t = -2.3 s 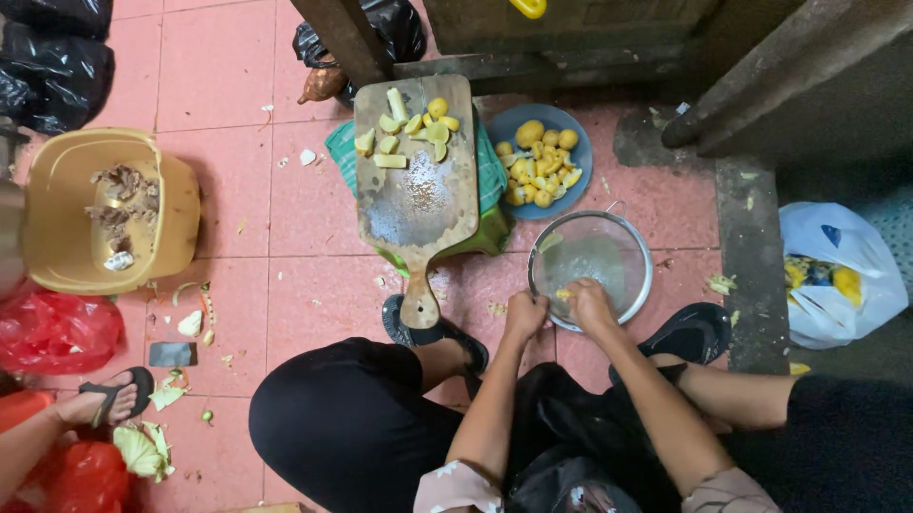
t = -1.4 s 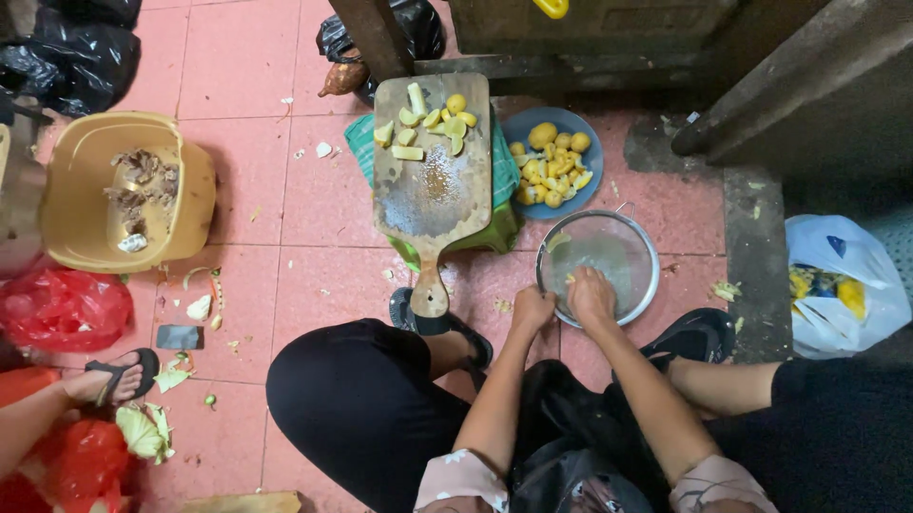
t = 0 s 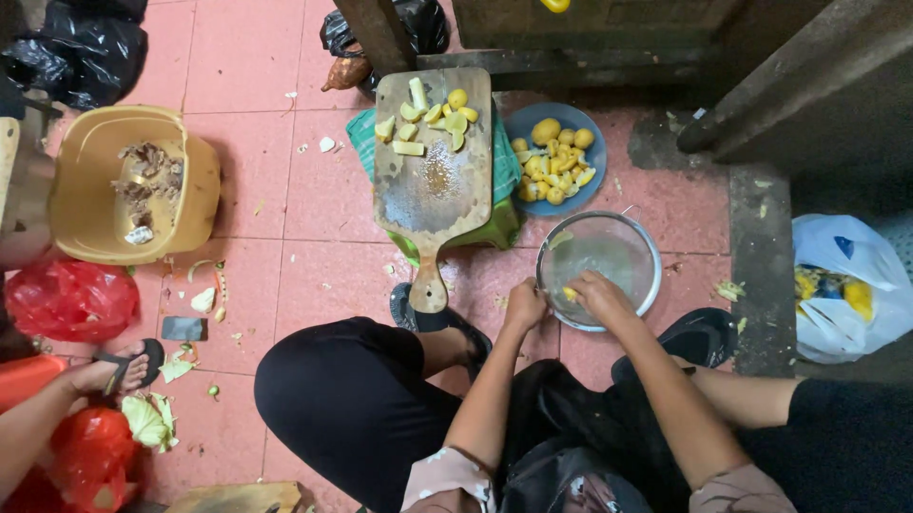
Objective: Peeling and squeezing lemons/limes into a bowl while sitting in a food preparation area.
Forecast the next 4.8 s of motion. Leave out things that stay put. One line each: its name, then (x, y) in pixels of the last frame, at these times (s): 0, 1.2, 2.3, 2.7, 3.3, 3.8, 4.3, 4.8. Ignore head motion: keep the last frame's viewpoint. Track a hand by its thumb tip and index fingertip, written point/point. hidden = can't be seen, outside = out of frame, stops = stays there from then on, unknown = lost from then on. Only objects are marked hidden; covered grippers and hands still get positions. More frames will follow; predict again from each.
yellow lemon wedge: (571, 294) (612, 266) (612, 269) (599, 267) (620, 260) stops
left hand: (544, 293)/(541, 292) (608, 263)/(602, 263) (611, 264)/(602, 270) (597, 265)/(588, 271) (609, 256)/(604, 261) (610, 259)/(609, 265) (607, 261)/(607, 262) (622, 261)/(614, 253)
right hand: (575, 298)/(567, 290) (617, 268)/(617, 270) (625, 276)/(625, 277) (610, 282)/(605, 268) (623, 266)/(621, 257) (624, 267)/(626, 271) (630, 269)/(626, 264) (628, 265)/(627, 261)

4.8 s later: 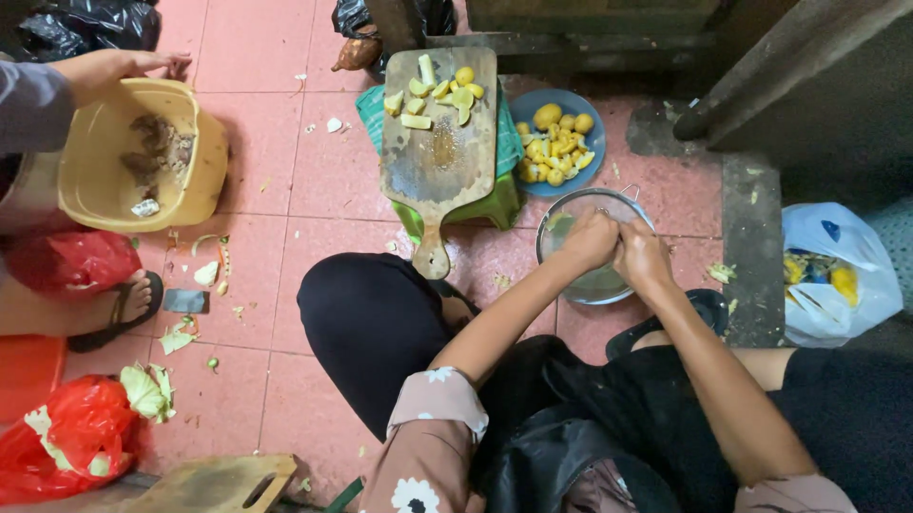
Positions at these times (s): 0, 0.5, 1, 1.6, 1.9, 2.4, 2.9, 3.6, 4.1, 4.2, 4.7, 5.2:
yellow lemon wedge: (619, 238) (614, 228) (588, 186) hidden hidden hidden hidden hidden hidden hidden hidden hidden
yellow lemon wedge: (415, 123) (415, 123) (415, 123) (415, 123) (414, 116) (416, 126) (594, 274) (569, 267) (566, 260) (566, 254) (574, 264) (574, 260)
left hand: (615, 243)/(608, 236) (606, 230)/(603, 225) (558, 246)/(561, 228) (530, 201)/(540, 187) (528, 205)/(535, 188) (546, 223)/(546, 206) (560, 253)/(559, 240) (556, 268)/(550, 270) stops
right hand: (620, 242)/(619, 239) (621, 234)/(621, 229) (590, 196)/(596, 188) (443, 124)/(445, 122) (433, 126)/(429, 117) (427, 142)/(423, 122) (602, 277)/(596, 269) (578, 274)/(579, 274) (573, 268)/(575, 270) (574, 261)/(576, 265) (573, 266)/(574, 262) (579, 264)/(581, 268)

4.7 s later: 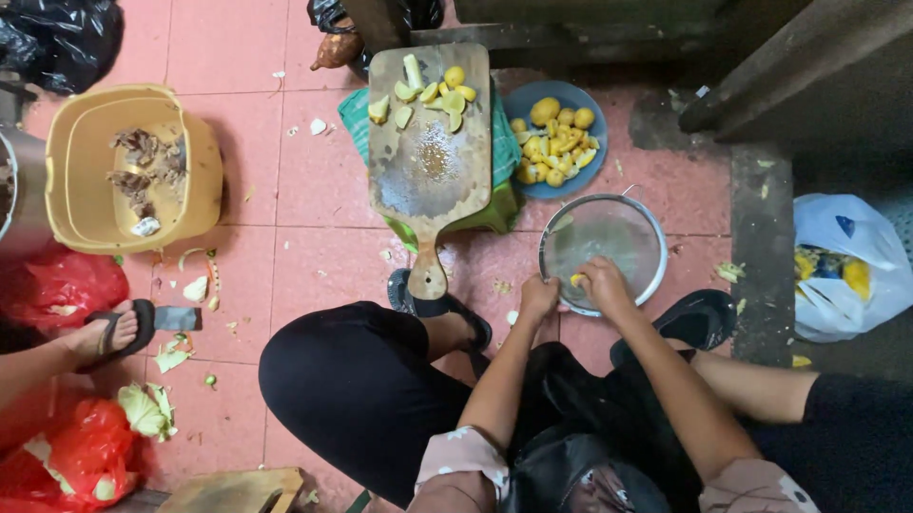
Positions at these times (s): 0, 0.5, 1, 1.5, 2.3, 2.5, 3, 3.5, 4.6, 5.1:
yellow lemon wedge: (576, 279) (577, 273) (581, 256) (575, 286) (567, 273) (570, 270) (567, 284) (564, 278) (564, 281) (562, 273)
right hand: (575, 279)/(576, 275) (582, 278)/(584, 282) (586, 257)/(588, 264) (586, 287)/(580, 282) (571, 279)/(569, 284) (574, 275)/(571, 278) (579, 292)/(574, 287) (575, 290)/(572, 287) (573, 286)/(570, 282) (572, 276)/(569, 276)

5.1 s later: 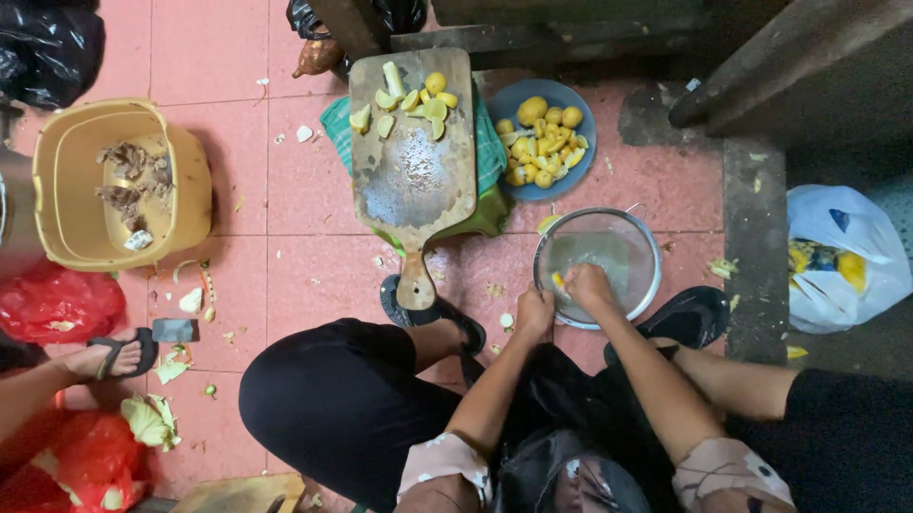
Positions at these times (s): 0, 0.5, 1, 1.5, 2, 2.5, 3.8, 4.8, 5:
yellow lemon wedge: (558, 281) (562, 299) (577, 297) (577, 299) (575, 290) (604, 273) (616, 276) stops
left hand: (546, 292)/(542, 293) (544, 291)/(537, 290) (547, 292)/(540, 290) (546, 293)/(541, 295) (546, 292)/(528, 265) (597, 285)/(597, 276) (608, 275)/(603, 275) (595, 265)/(594, 261) (600, 271)/(598, 267)
right hand: (569, 282)/(566, 282) (574, 300)/(568, 296) (580, 310)/(580, 291) (582, 309)/(576, 287) (574, 298)/(581, 286) (607, 283)/(599, 267) (626, 278)/(622, 282) stops

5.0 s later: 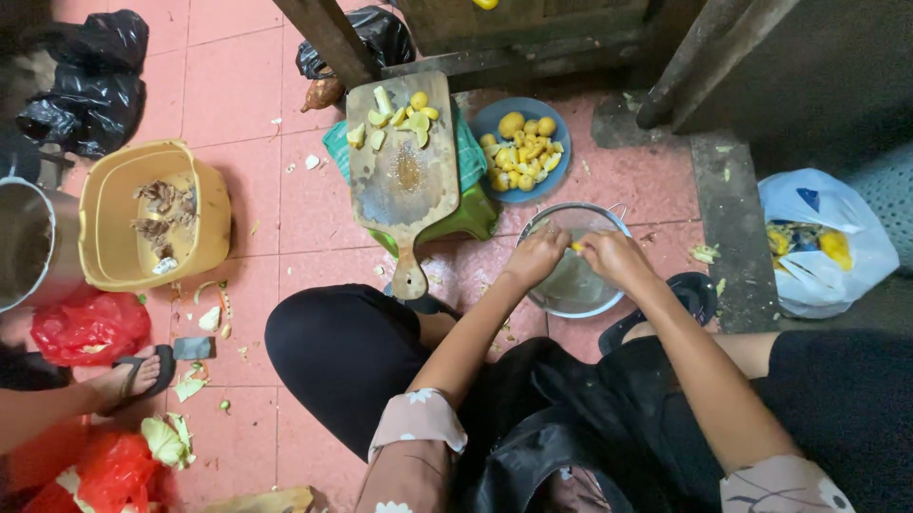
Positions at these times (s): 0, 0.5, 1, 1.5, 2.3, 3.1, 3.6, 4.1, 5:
left hand: (564, 245)/(562, 241) (558, 251)/(565, 237) (573, 262)/(565, 267) (572, 256)/(565, 263) (572, 257)/(573, 254) (574, 256)/(572, 259) (570, 262)/(566, 266) (558, 265)/(559, 274) (526, 281)/(527, 295)
right hand: (583, 250)/(581, 253) (589, 250)/(586, 254) (592, 257)/(588, 256) (582, 276)/(579, 254) (592, 247)/(580, 244) (591, 251)/(584, 254) (584, 259)/(581, 262) (563, 277)/(564, 255) (578, 242)/(581, 246)

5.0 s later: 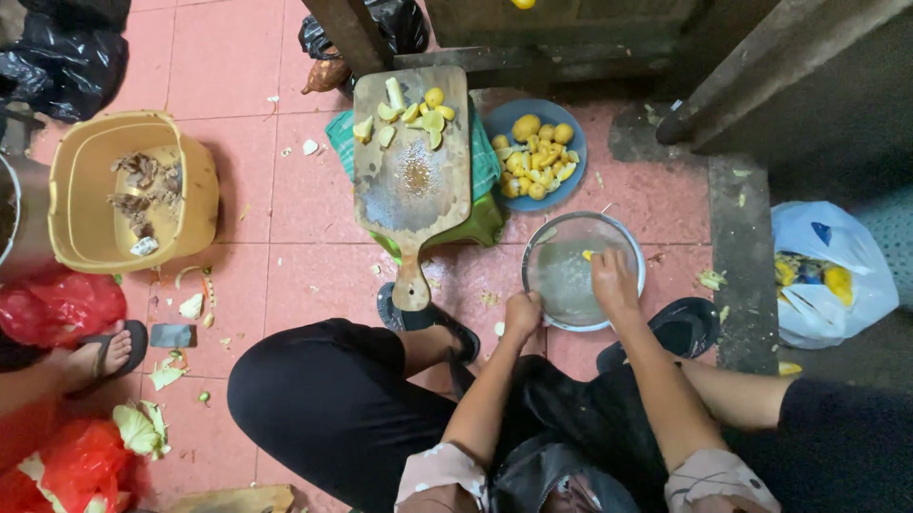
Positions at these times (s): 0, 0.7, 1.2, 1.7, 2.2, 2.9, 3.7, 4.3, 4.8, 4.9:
yellow lemon wedge: (588, 255) (559, 280) (555, 290) (558, 278) (570, 287) (567, 276) (562, 280) (567, 264) (569, 256) (569, 225)
left hand: (536, 293)/(535, 306) (547, 297)/(542, 301) (543, 294)/(540, 298) (543, 297)/(539, 300) (540, 294)/(538, 296) (543, 299)/(537, 299) (545, 295)/(541, 297) (544, 295)/(539, 293) (548, 286)/(540, 290) (545, 282)/(531, 284)
right hand: (595, 260)/(599, 265) (570, 283)/(567, 282) (564, 294)/(561, 298) (570, 279)/(566, 282) (585, 292)/(576, 289) (581, 280)/(580, 281) (567, 281)/(566, 285) (571, 261)/(570, 262) (573, 266)/(578, 262) (576, 235)/(577, 231)

